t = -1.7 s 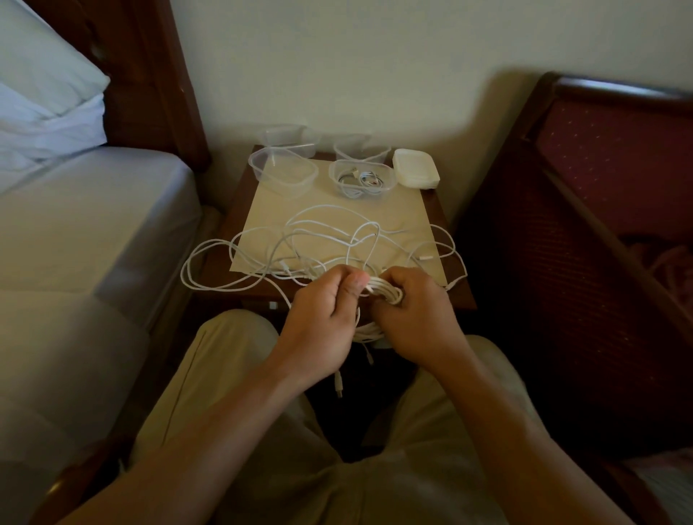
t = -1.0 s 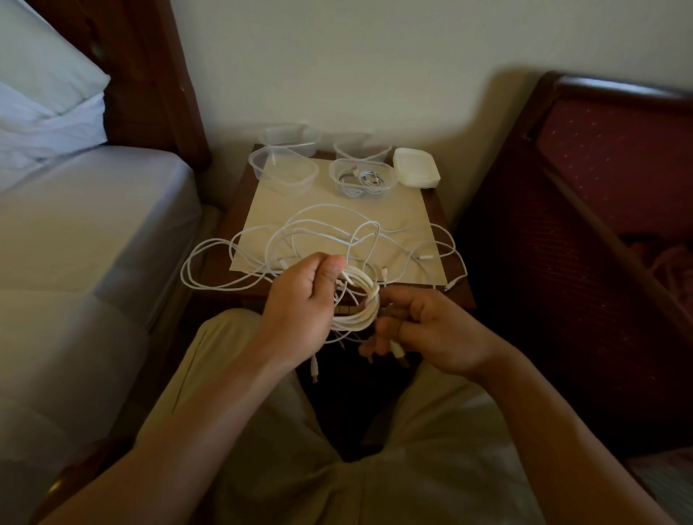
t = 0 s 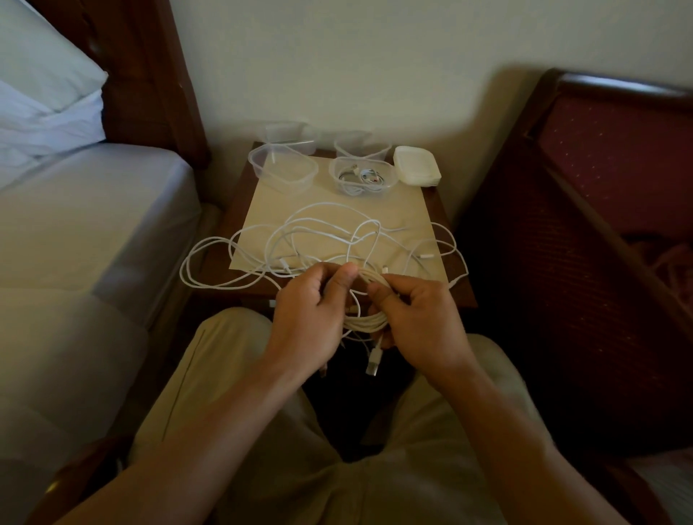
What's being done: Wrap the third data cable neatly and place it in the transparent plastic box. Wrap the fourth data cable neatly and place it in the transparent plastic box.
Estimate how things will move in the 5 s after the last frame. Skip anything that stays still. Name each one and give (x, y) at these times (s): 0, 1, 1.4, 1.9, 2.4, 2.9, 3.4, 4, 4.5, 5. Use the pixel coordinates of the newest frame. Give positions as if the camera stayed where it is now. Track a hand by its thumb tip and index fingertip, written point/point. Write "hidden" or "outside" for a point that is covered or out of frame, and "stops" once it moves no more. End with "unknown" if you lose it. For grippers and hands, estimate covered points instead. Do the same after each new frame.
white data cable: (361, 301) (372, 306) (359, 314) (360, 304) (379, 290) (373, 291) (349, 233) (314, 147) (284, 149) (281, 169)
left hand: (352, 263)/(358, 286) (343, 292)/(358, 288) (339, 274)/(354, 273) (384, 303)/(378, 308) (347, 292)/(370, 284) (337, 284)/(363, 280) (321, 237)/(336, 218) (286, 137)/(300, 139) (258, 140)/(265, 139) (262, 158)/(268, 164)
right hand: (373, 282)/(359, 297) (388, 281)/(388, 311) (375, 289)/(374, 315) (382, 287)/(372, 298) (400, 267)/(391, 289) (389, 271)/(377, 295) (375, 224)/(365, 240) (332, 142)/(330, 153) (293, 141)/(298, 151) (291, 164)/(298, 165)

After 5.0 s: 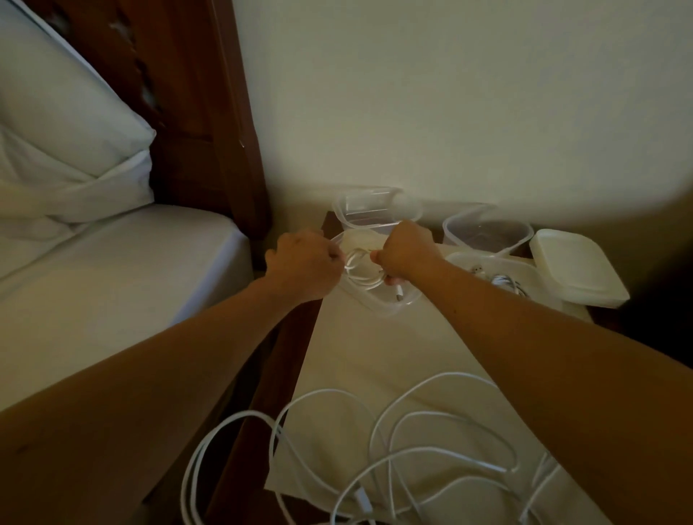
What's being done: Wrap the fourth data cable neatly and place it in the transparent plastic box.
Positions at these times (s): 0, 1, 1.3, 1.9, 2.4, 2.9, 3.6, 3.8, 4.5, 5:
gray-white data cable: (412, 460) (412, 460) (412, 460) (412, 460) (412, 460) (412, 460) (640, 520) (625, 511) outside outside
left hand: (339, 254)/(345, 258) (344, 260)/(335, 252) (341, 253)/(343, 255) (352, 247)/(356, 252) (603, 425)/(557, 387) (448, 461)/(473, 377) outside/(625, 506) outside/(599, 517) (352, 389)/(368, 366) unknown
right hand: (378, 259)/(389, 263) (383, 257)/(391, 259) (387, 264)/(387, 259) (395, 238)/(405, 252) (576, 332)/(557, 340) (604, 482)/(623, 436) outside/(688, 522) (678, 505)/(676, 492) outside outside

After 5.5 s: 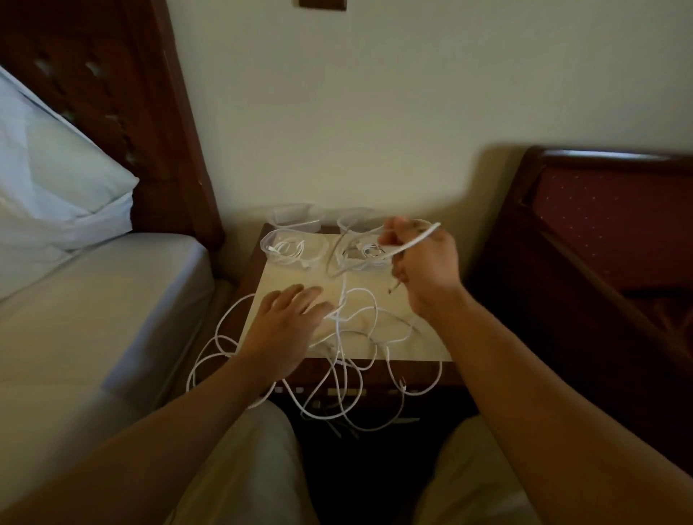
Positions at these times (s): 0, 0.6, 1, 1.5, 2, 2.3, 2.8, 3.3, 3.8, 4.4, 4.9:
gray-white data cable: (379, 258) (389, 274) (371, 294) (314, 308) (316, 299) (321, 250) (382, 189) (456, 221) (434, 246) (381, 231) (397, 308)
left hand: (312, 330)/(329, 304) (274, 287)/(269, 281) (268, 288)/(256, 300) (255, 329)/(248, 338) (246, 306)/(244, 318) (254, 205)/(261, 219) (323, 146)/(339, 127) (392, 194)/(406, 178) (295, 246)/(297, 262) (304, 171)/(316, 184) (310, 321)/(288, 339)
right hand: (399, 226)/(384, 231) (460, 239)/(445, 245) (414, 273)/(400, 280) (353, 343)/(357, 314) (357, 356)/(371, 320) (358, 356)/(373, 319) (379, 332)/(384, 259) (351, 244)/(344, 259) (407, 244)/(388, 252) (379, 291)/(378, 274) (428, 325)/(407, 336)

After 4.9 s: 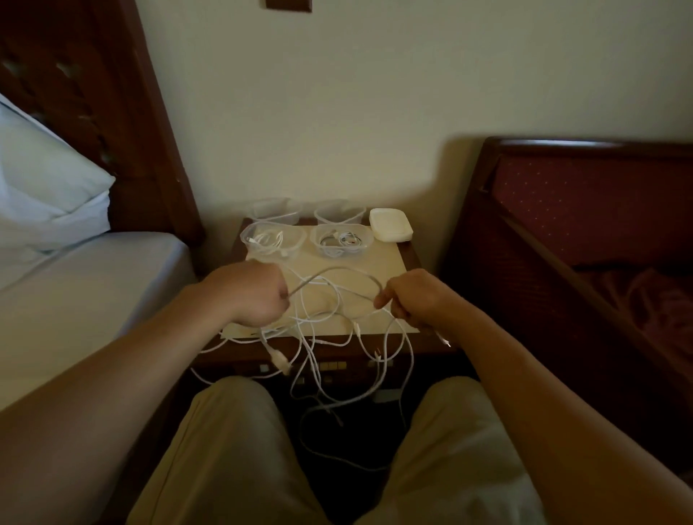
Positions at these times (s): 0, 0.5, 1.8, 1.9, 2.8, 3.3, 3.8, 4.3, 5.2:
gray-white data cable: (368, 281) (351, 344) (376, 347) (366, 363) (372, 346) (367, 374) (380, 348) (398, 341) (386, 335)
left hand: (289, 296)/(269, 313) (353, 304)/(378, 317) (378, 376)/(372, 378) (367, 357)/(358, 361) (374, 363)/(369, 375) (369, 311)/(375, 329) (377, 360)/(380, 393) (383, 373)/(401, 367) (375, 340)/(395, 353)
right hand: (394, 294)/(377, 305) (386, 282)/(372, 275) (370, 325)/(364, 339) (374, 336)/(373, 362) (372, 324)/(374, 339) (375, 312)/(367, 344) (377, 304)/(371, 308) (407, 294)/(381, 301) (404, 287)/(381, 304)

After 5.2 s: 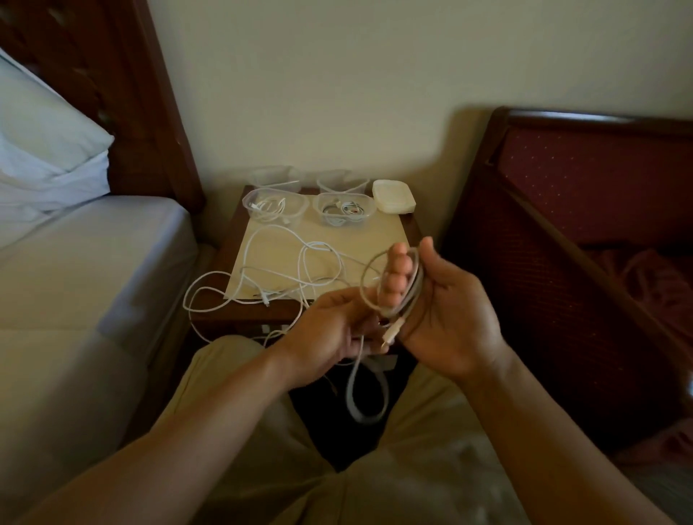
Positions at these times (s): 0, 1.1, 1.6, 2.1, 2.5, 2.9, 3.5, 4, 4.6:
gray-white data cable: (390, 287) (397, 289) (379, 325) (369, 334) (386, 323) (400, 297) (372, 337) (376, 327) (376, 303)
left hand: (378, 294)/(397, 306) (376, 302)/(394, 324) (378, 321)/(370, 332) (372, 294)/(383, 308) (364, 322)/(369, 344) (381, 341)/(399, 336) (368, 293)/(379, 310) (360, 285)/(377, 311) (365, 271)/(365, 278)
right hand: (409, 241)/(387, 253) (418, 246)/(397, 255) (391, 305)/(391, 325) (388, 281)/(375, 310) (399, 273)/(395, 288) (399, 269)/(376, 278) (383, 283)/(370, 327) (386, 273)/(373, 307) (383, 255)/(352, 290)

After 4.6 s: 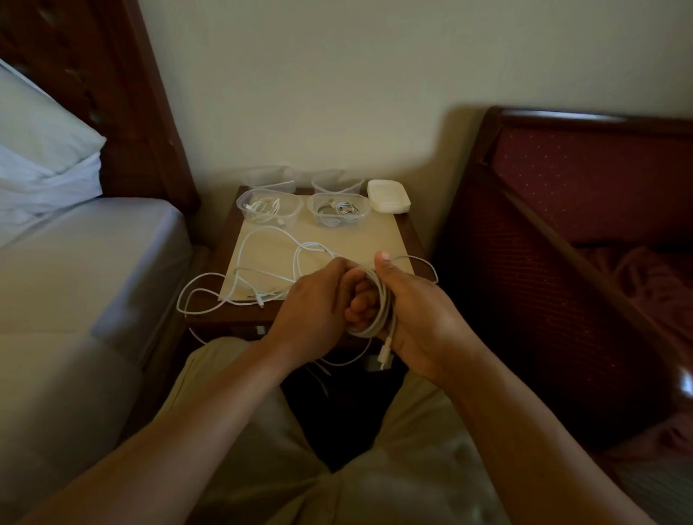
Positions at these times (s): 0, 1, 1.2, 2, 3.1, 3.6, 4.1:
gray-white data cable: (369, 303) (355, 308) (360, 310) (353, 304) (362, 321) (353, 311) (350, 320)
left hand: (358, 271)/(359, 278) (345, 279)/(347, 290) (352, 280)/(356, 293) (338, 266)/(348, 288) (353, 287)/(359, 305) (343, 278)/(350, 298) (345, 284)/(350, 301)
right hand: (376, 255)/(346, 290) (363, 314)/(364, 305) (367, 313)/(374, 303) (369, 314)/(350, 315) (378, 331)/(366, 334) (373, 295)/(351, 308) (365, 315)/(350, 331)

